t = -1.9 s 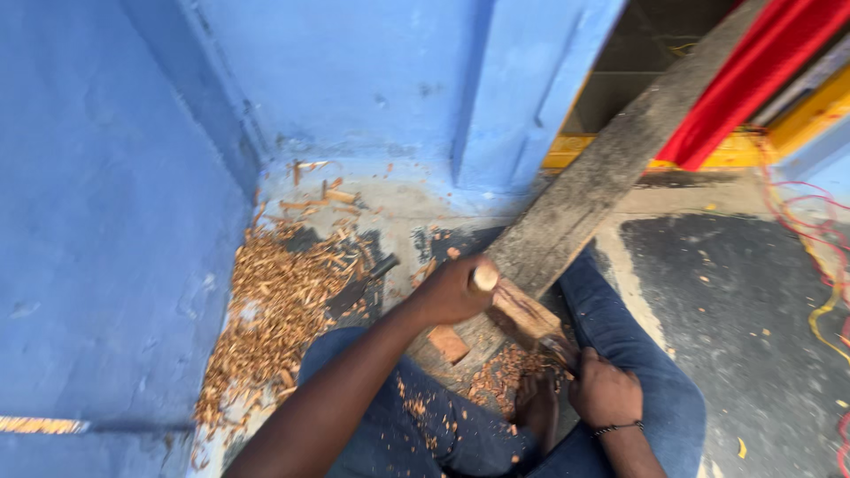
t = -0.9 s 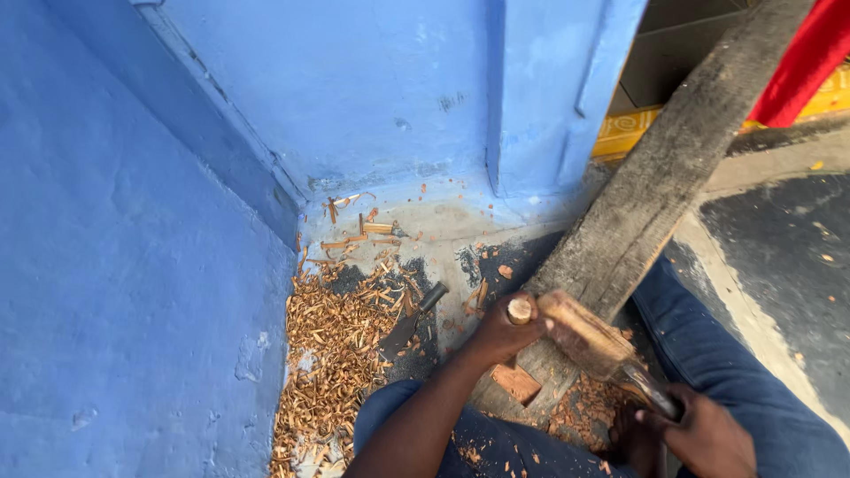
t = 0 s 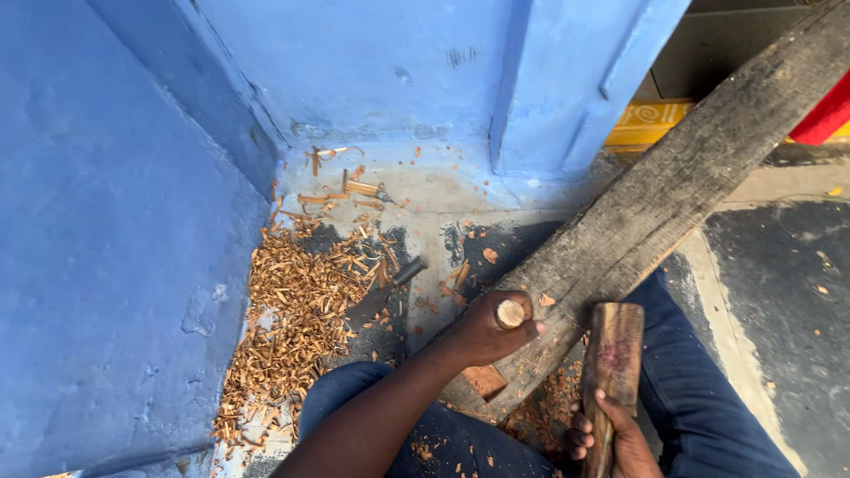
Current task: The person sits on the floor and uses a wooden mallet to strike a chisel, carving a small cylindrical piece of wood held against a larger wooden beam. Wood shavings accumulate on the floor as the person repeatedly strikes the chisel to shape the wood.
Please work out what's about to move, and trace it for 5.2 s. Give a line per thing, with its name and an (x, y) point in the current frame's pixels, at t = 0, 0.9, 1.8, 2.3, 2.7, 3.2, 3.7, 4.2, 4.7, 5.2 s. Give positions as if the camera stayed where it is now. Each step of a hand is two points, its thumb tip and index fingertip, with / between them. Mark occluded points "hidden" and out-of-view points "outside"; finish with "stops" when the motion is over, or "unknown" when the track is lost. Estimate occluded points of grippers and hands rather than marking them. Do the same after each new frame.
wooden mallet: (611, 372) (587, 384) (680, 389) (823, 326) (568, 348) (775, 295) (793, 324) (640, 318) (772, 297) (700, 261)
wooden-handled chisel: (509, 317) (499, 318) (495, 319) (500, 323) (497, 321) (509, 319) (521, 318) (536, 325) (531, 309) (527, 303)
left hand: (542, 327)/(519, 331) (534, 328)/(513, 330) (526, 333)/(509, 335) (527, 340)/(514, 338) (523, 349)/(518, 327) (532, 337)/(525, 332) (542, 340)/(538, 331) (550, 349)/(553, 327) (537, 334)/(540, 317) (536, 327)/(531, 310)
right hand: (599, 395)/(578, 409) (566, 404)/(573, 419) (618, 438)/(608, 390) (711, 361)/(678, 323) (580, 376)/(599, 351) (658, 306)/(669, 299) (671, 330)/(695, 299) (635, 344)/(656, 326) (686, 311)/(679, 299) (601, 329)/(624, 318)

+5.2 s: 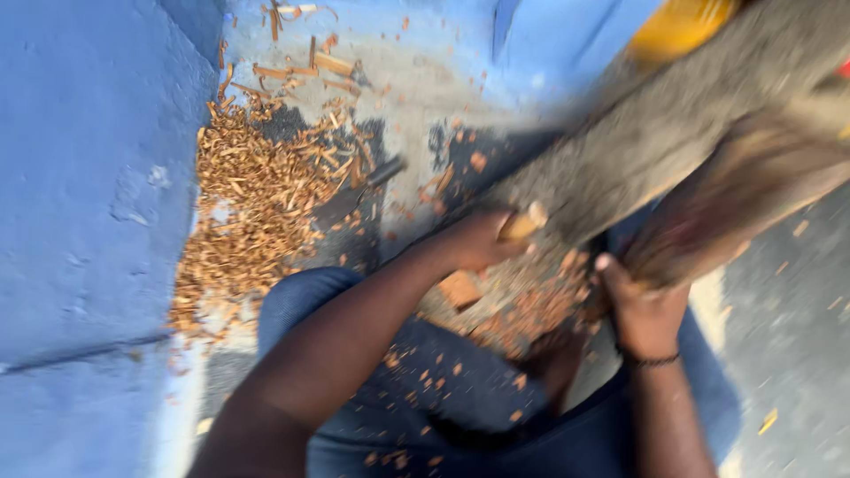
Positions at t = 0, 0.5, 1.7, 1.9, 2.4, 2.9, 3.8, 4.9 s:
wooden mallet: (724, 206) (604, 250) (599, 213) (626, 248) (819, 299) (593, 271) (789, 264) (837, 206)
wooden-handled chisel: (522, 223) (508, 257) (500, 243) (502, 242) (517, 268) (516, 256) (531, 250) (540, 238)
left hand: (527, 249)/(524, 231) (507, 285)/(513, 265) (522, 269)/(513, 259) (526, 269)/(515, 259) (540, 294)/(535, 279) (531, 281)/(537, 252) (538, 278)/(544, 258) (548, 266)/(549, 246)
right hand: (596, 261)/(620, 253) (571, 302)/(579, 299) (571, 287)/(590, 275) (575, 291)/(589, 286) (645, 311)/(676, 303) (643, 316)/(668, 314) (702, 299)/(724, 296) (707, 261)/(709, 259)

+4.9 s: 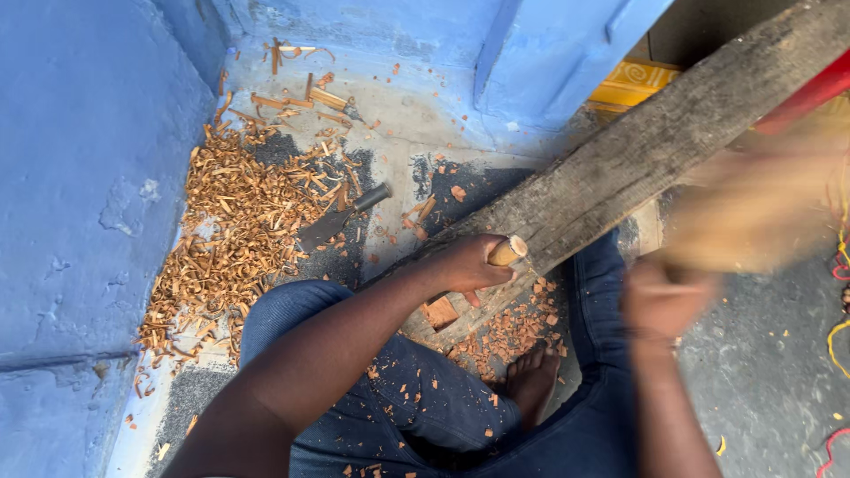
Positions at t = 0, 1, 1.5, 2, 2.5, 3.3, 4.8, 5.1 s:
wooden mallet: (750, 212) (670, 227) (573, 226) (723, 316) (748, 248) (760, 272) (763, 320) (742, 310)
wooden-handled chisel: (506, 252) (503, 255) (500, 280) (489, 246) (491, 257) (506, 256) (507, 270) (499, 265)
left hand: (514, 277)/(515, 260) (512, 272)/(506, 254) (509, 305)/(508, 288) (511, 265)/(502, 259) (511, 278)/(510, 263) (520, 281)/(518, 259) (526, 293)/(525, 273) (520, 290)/(517, 267)
right hand: (652, 267)/(654, 265) (617, 279)/(643, 278) (568, 290)/(598, 279) (628, 306)/(635, 302) (651, 247)/(659, 255) (703, 269)/(712, 259) (678, 303)/(681, 311) (636, 307)/(644, 312)

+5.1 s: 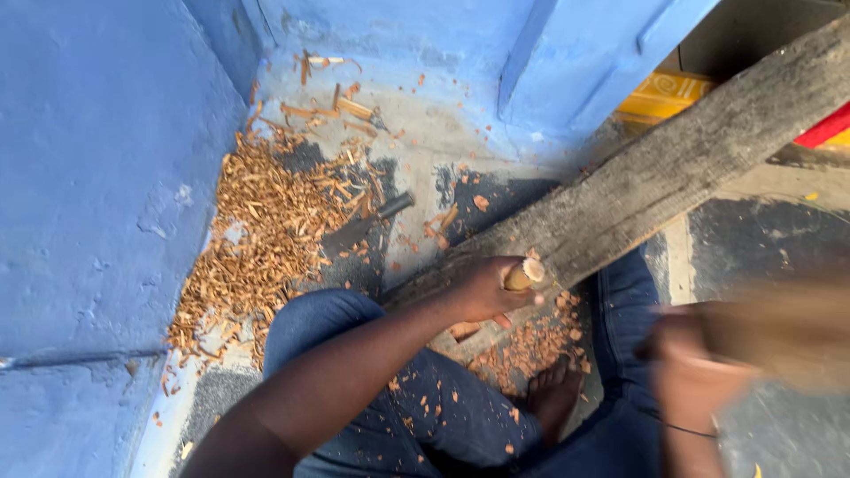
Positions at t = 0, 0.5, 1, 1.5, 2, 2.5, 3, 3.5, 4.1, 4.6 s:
wooden mallet: (777, 335) (798, 350) (612, 279) (777, 263) (809, 304) (600, 264) (783, 339) (574, 296) (836, 372) (750, 305)
wooden-handled chisel: (522, 275) (524, 276) (523, 273) (525, 273) (538, 277) (534, 292) (523, 277) (514, 294) (537, 293) (517, 271)
left hand: (543, 301)/(540, 278) (541, 300)/(536, 274) (542, 301)/(539, 276) (539, 299)/(538, 272) (551, 300)/(544, 267) (537, 322)/(543, 298) (541, 306)/(538, 289) (537, 318)/(537, 301) (551, 320)/(552, 297) (536, 305)/(536, 282)
right hand: (663, 325)/(671, 330) (735, 323)/(758, 333) (606, 333)/(634, 331) (665, 283)/(664, 288) (694, 297)/(704, 306) (606, 325)/(630, 315) (671, 337)/(691, 349) (635, 350)/(649, 347) (771, 349)/(781, 364) (657, 362)/(682, 370)

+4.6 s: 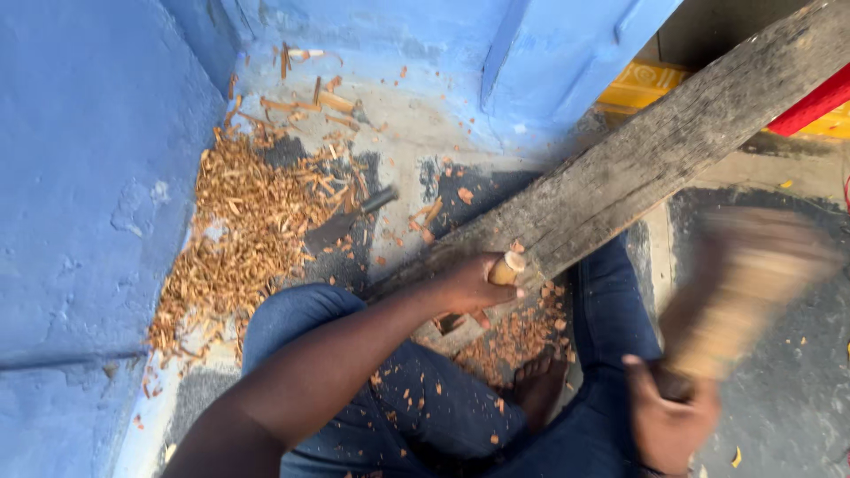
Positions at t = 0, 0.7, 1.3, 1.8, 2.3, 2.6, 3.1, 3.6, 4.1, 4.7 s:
wooden mallet: (730, 299) (594, 288) (815, 373) (600, 284) (597, 266) (595, 255) (773, 333) outside (557, 273) (520, 282)
wooden-handled chisel: (505, 270) (514, 280) (522, 296) (510, 361) (513, 261) (506, 271) (442, 254) (458, 266) (436, 313) (446, 303)
left hand: (523, 302)/(523, 280) (529, 309)/(526, 291) (538, 322)/(539, 305) (510, 374)/(512, 358) (524, 289)/(525, 263) (512, 300)/(511, 282) (475, 281)/(460, 276) (474, 294)/(466, 289) (450, 341)/(445, 328) (487, 309)/(479, 299)
right hand: (642, 356)/(666, 364) (599, 365)/(627, 354) (756, 375)/(742, 371) (602, 350)/(632, 347) (692, 367)/(706, 355) (588, 330)/(610, 322) (634, 329)/(641, 331) (751, 342)/(766, 319) (562, 329)/(573, 308) (580, 308)/(595, 280)

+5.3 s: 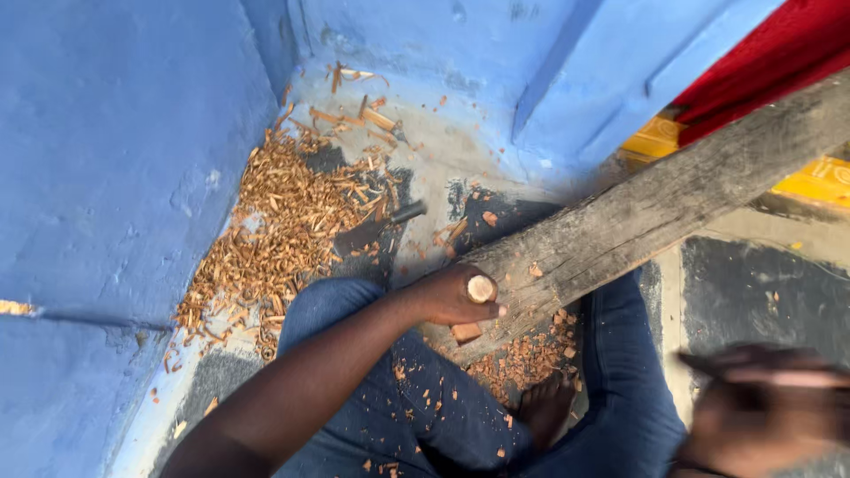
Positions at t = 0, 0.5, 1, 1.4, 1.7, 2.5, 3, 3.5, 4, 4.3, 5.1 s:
wooden mallet: (770, 372) (544, 277) (633, 281) (694, 334) (800, 346) (601, 297) (625, 315) (765, 394) (518, 332) (542, 314) (581, 283)
wooden-handled chisel: (479, 291) (472, 301) (477, 332) (478, 311) (472, 319) (479, 339) (478, 355) (483, 314) (470, 347) (463, 365) (489, 373)
left hand: (504, 316)/(479, 314) (488, 328)/(478, 315) (478, 354)/(480, 339) (504, 339)/(486, 333) (496, 342)/(475, 334) (503, 365)/(488, 350) (493, 380)/(482, 367) (509, 336)/(489, 328) (491, 368)/(491, 351) (486, 387)/(469, 372) (502, 383)/(497, 368)
right hand: (745, 364)/(767, 367) (558, 338)/(571, 320) (579, 351)/(581, 348) (625, 342)/(632, 351) (606, 310)/(618, 300) (558, 360)/(565, 354) (577, 373)/(580, 373) (675, 364)/(683, 369) (585, 359)/(601, 337) (580, 371)/(594, 366) (585, 355)/(601, 338)

